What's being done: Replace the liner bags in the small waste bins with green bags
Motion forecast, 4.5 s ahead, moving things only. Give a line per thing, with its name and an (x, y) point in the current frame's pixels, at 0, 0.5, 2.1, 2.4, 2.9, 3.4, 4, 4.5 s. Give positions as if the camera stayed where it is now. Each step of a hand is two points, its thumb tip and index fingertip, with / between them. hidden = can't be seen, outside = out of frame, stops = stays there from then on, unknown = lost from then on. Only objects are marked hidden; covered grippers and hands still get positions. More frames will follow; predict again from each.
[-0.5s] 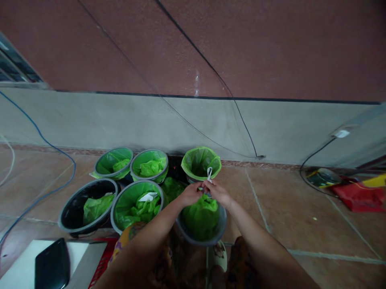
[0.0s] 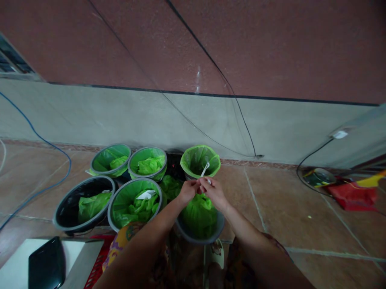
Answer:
left hand: (201, 184)/(203, 190) (212, 196)/(212, 201) (200, 187)/(201, 190) (196, 193)/(195, 196) (203, 186)/(202, 188) (205, 186)/(206, 190) (204, 192)/(203, 189) (200, 189)/(205, 186)
right hand: (202, 178)/(199, 182) (213, 168)/(208, 173) unknown

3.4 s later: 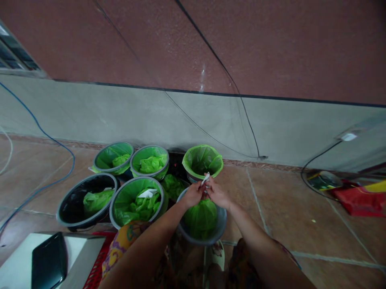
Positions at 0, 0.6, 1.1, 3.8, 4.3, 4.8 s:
green bag with white drawstring: (201, 216) (201, 214) (202, 217) (173, 148) (175, 147) (175, 152)
left hand: (207, 187)/(208, 191) (205, 193)/(205, 190) (202, 190)/(207, 187) (169, 165)/(167, 160) (180, 160)/(182, 154) unknown
right hand: (206, 190)/(201, 176) (206, 193)/(206, 195) (205, 190)/(203, 192) (181, 156)/(184, 151) (200, 181)/(200, 177) (208, 181)/(208, 183)

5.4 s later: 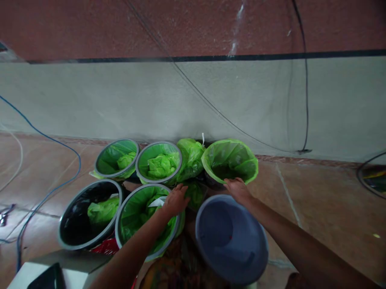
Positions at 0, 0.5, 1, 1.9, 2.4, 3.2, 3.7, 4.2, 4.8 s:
empty green liner bag: hidden (187, 197) (187, 198) (221, 161) (301, 286) (257, 258) (250, 207) (244, 209) (225, 237)
left hand: (187, 199)/(187, 188) (159, 222)/(161, 215) (162, 213)/(166, 206) (191, 197)/(192, 189) (219, 179)/(219, 167) (225, 229)/(223, 220) (174, 192)/(179, 180) (208, 203)/(215, 193) (168, 195)/(175, 174)
right hand: (224, 185)/(225, 186) (196, 204)/(197, 206) (191, 193)/(193, 196) (257, 134)/(259, 129) (327, 196)/(303, 152) (308, 195)/(296, 187) (318, 208)/(306, 203) (223, 215)/(220, 200) (303, 185)/(290, 178)

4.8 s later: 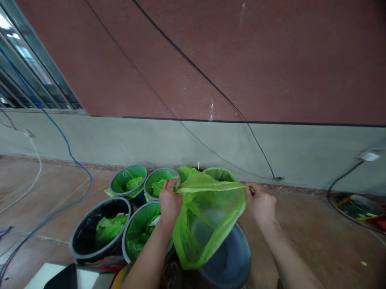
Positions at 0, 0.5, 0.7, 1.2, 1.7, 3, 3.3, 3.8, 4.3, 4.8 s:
empty green liner bag: (206, 215) (202, 217) (198, 225) (206, 229) (212, 223) (205, 217) (205, 216) (206, 215) (204, 204) (200, 203)
left hand: (174, 194)/(179, 181) (191, 197)/(196, 189) (197, 201)/(203, 193) (202, 203)/(206, 201) (180, 198)/(186, 196) (191, 200)/(197, 186) (196, 202)/(199, 188) (209, 209)/(208, 206) (180, 191)/(182, 184) (185, 189)/(187, 183)
right hand: (248, 187)/(245, 185) (218, 201)/(217, 189) (214, 202)/(213, 202) (223, 201)/(219, 197) (237, 199)/(236, 199) (213, 203)/(213, 191) (219, 199)/(214, 198) (228, 197)/(228, 200) (230, 199)/(230, 201) (219, 200)/(225, 188)

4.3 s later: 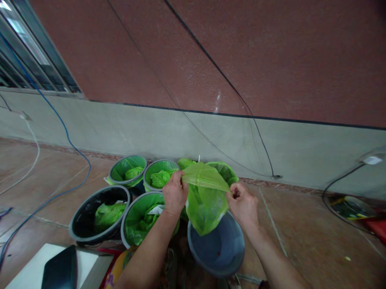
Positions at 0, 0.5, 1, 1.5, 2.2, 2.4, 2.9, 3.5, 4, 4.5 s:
empty green liner bag: (205, 197) (201, 195) (196, 194) (215, 206) (226, 191) (226, 187) (235, 196) (235, 203) (254, 222) (252, 203)
left hand: (181, 182)/(184, 175) (186, 180)/(189, 174) (202, 193)/(207, 191) (188, 185)/(193, 183) (195, 192)/(200, 194) (190, 191)/(196, 190) (184, 188)/(189, 184) (181, 186)/(185, 181) (193, 191)/(197, 189) (192, 192)/(196, 189)
right hand: (232, 193)/(231, 195) (220, 193)/(227, 182) (217, 195)/(215, 189) (246, 187)/(247, 183) (223, 190)/(219, 186) (227, 190)/(224, 187) (247, 188)/(242, 184) (275, 188)/(272, 185) (214, 200)/(211, 187) (240, 189)/(233, 181)

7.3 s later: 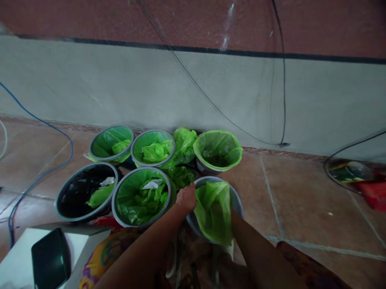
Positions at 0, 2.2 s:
empty green liner bag: (214, 210) (217, 219)
left hand: (191, 194)/(192, 188) (179, 202)/(180, 202)

